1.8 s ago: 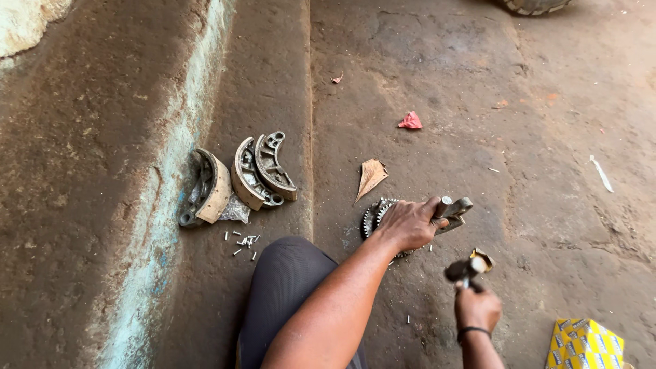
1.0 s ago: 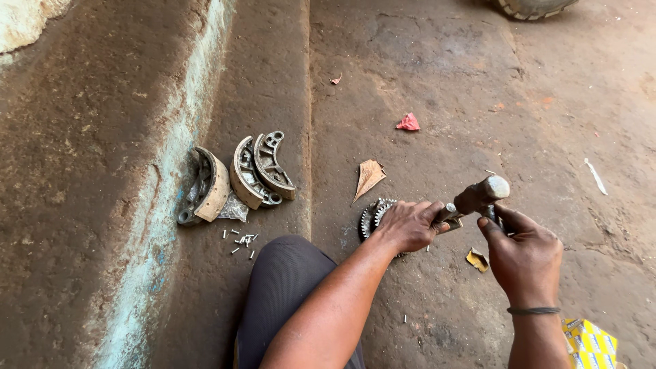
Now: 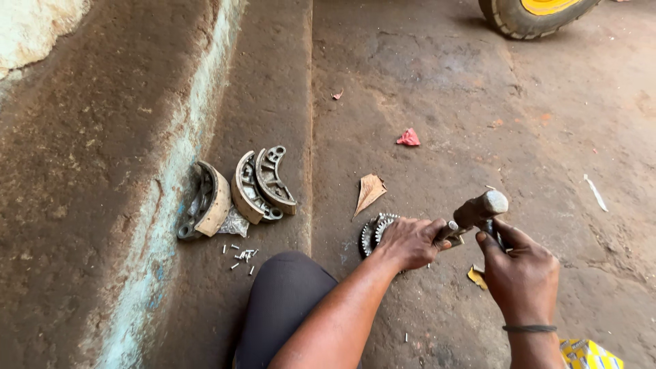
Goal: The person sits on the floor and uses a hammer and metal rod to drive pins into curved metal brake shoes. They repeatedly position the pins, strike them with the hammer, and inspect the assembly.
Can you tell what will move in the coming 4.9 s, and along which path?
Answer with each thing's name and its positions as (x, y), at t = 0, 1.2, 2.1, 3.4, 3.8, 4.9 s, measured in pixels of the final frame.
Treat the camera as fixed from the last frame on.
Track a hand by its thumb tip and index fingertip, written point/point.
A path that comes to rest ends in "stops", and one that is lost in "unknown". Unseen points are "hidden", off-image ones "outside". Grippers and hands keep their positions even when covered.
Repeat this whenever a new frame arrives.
metal hammer: (486, 217) (500, 212) (434, 332) (435, 338) stops
steel punch rod: (446, 232) (447, 230) (431, 223) (386, 188) (394, 194) (418, 211)
curved metal brake shoe: (448, 240) (448, 237) (440, 237) (409, 213) (403, 213) (431, 236)
left hand: (449, 244)/(442, 227) (447, 243)/(444, 223) (429, 238)/(426, 216) (392, 181)/(404, 185) (382, 188)/(402, 181) (426, 217)/(437, 228)
right hand: (481, 235)/(497, 224) (504, 235)/(516, 221) (436, 339)/(444, 331) (407, 333)/(411, 334) (433, 276)/(433, 270) (444, 231)/(445, 223)

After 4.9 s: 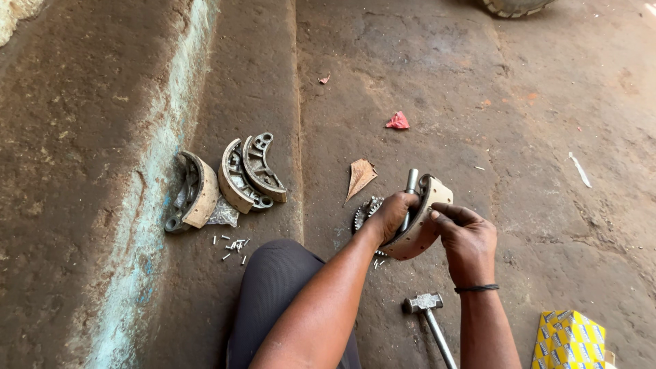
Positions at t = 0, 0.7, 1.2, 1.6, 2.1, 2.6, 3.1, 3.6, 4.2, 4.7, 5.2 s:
steel punch rod: (409, 195) (414, 192) (429, 200) (443, 207) (387, 179) (385, 184) (388, 184) (421, 203) (422, 205) (427, 208) (431, 212)
curved metal brake shoe: (422, 218) (427, 219) (436, 221) (441, 226) (418, 221) (418, 222) (416, 221) (427, 225) stops
left hand: (417, 200)/(427, 210) (418, 210)/(412, 200) (425, 225)/(425, 212) (438, 216)/(428, 211) (384, 158)/(397, 166) (378, 163)/(393, 173) (388, 167)/(398, 176) (439, 218)/(420, 210) (442, 221)/(425, 210) (439, 225)/(432, 212) (437, 226)/(432, 214)
right hand: (434, 213)/(435, 206) (442, 223)/(441, 219) (439, 231)/(431, 234) (442, 233)/(432, 228) (429, 229)/(422, 225) (431, 229)/(426, 229) (427, 229)/(421, 228) stops

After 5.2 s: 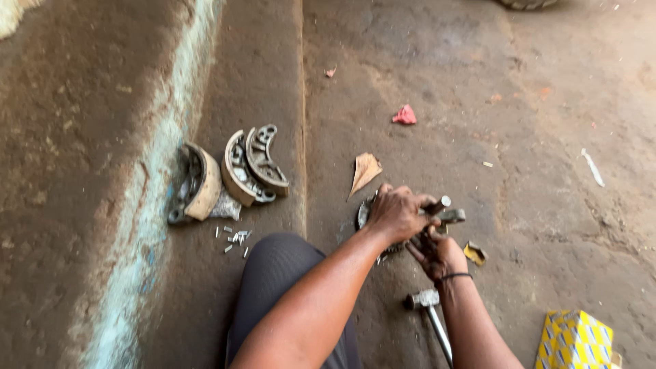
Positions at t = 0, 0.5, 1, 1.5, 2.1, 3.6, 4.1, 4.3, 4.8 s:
metal hammer: (433, 316) (433, 316) (431, 311) (478, 246) (526, 180) (490, 224) (478, 216) stops
left hand: (441, 222)/(436, 210) (441, 220)/(437, 207) (442, 219)/(440, 207) (441, 219)/(442, 208) (442, 219)/(443, 208) (443, 218)/(441, 203) (447, 217)/(443, 200) (450, 219)/(442, 200) (441, 220)/(448, 193)
right hand: (433, 230)/(425, 226) (433, 229)/(424, 227) (425, 305)/(443, 304) (465, 252)/(467, 256) (516, 198)/(509, 195) (473, 213)/(478, 227) (461, 209)/(466, 220) stops

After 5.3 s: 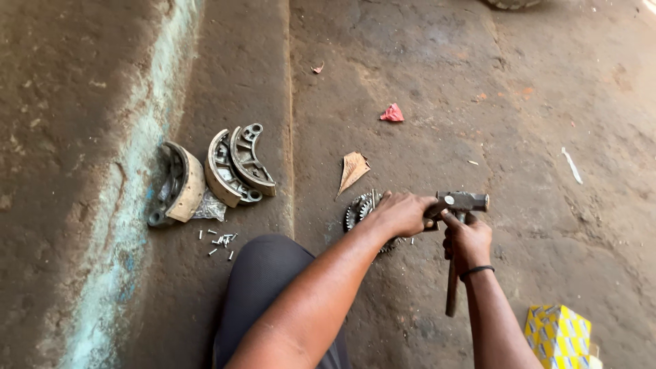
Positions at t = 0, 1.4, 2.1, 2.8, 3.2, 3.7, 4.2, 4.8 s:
metal hammer: (461, 214) (500, 185) (614, 151) (532, 189) (514, 186) outside (513, 191) (513, 181)
steel punch rod: (439, 207) (428, 202) (429, 210) (421, 199) stops
curved metal brake shoe: (428, 222) (422, 217) (424, 220) (416, 216) stops
left hand: (436, 226)/(435, 206) (425, 220)/(426, 209) (423, 224)/(425, 217) (417, 215)/(418, 203) (415, 225)/(417, 213) (417, 225)/(421, 212) stops
right hand: (444, 212)/(449, 218) (478, 205)/(485, 205) (573, 193)/(571, 186) (486, 208)/(493, 199) (468, 215)/(477, 203) (601, 190)/(598, 177) (469, 218)/(478, 207) (476, 205)/(488, 190)

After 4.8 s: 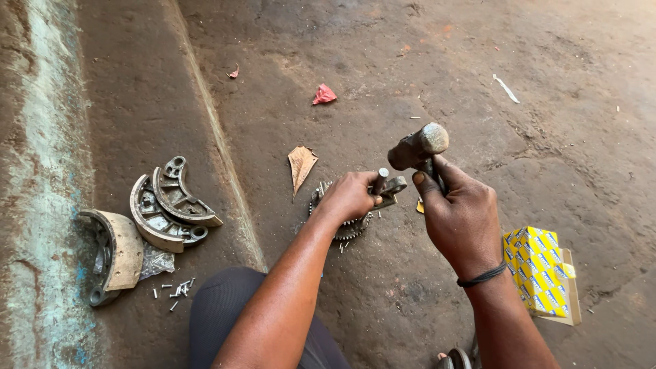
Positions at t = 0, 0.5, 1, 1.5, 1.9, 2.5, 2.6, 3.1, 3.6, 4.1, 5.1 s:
metal hammer: (423, 157) (419, 162) (417, 179) (423, 247) (427, 230) stops
steel punch rod: (379, 181) (384, 185) (380, 180) (374, 177) (364, 177) (327, 180) (324, 183) (318, 180) (319, 177) stops
curved metal brake shoe: (381, 196) (383, 198) (382, 203) (374, 196) (370, 197) (361, 193) (355, 195) (345, 195) stops
left hand: (382, 203)/(380, 186) (385, 206)/(384, 188) (383, 200)/(381, 182) (371, 197)/(359, 180) (366, 193)/(356, 178) (348, 180)/(339, 181) (341, 179)/(338, 180) (336, 176)/(341, 178) (336, 173)/(334, 174) (338, 172)/(338, 174) (336, 173)/(331, 175)
right hand: (420, 174)/(428, 155) (419, 175)/(427, 158) (413, 192)/(421, 179) (416, 265)/(424, 258) (353, 253)/(356, 250) (347, 256)/(353, 258) (347, 256)/(353, 258) (386, 194)/(386, 194) (369, 178)/(368, 179) (371, 179)/(371, 177) (370, 182)/(364, 180)

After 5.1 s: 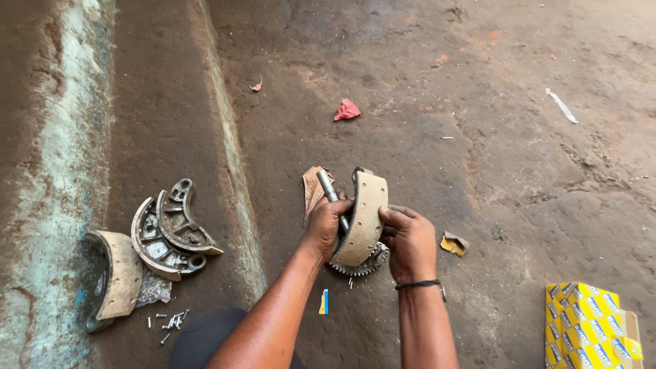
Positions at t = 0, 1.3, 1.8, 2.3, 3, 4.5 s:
steel punch rod: (333, 199) (326, 202) (339, 226) (337, 218) (459, 261) (427, 235)
curved metal brake shoe: (363, 219) (377, 207) (362, 211) (362, 201) (372, 214) (375, 222)
left hand: (350, 198)/(345, 200) (345, 188)/(340, 189) (359, 204)/(359, 207) (357, 195)/(353, 195) (379, 209)/(371, 208) (383, 219)/(377, 212)
right hand: (386, 211)/(381, 208) (409, 235)/(399, 229) (377, 247)/(385, 217) (343, 254)/(340, 250) (424, 266)/(423, 262) (413, 234)/(417, 227)

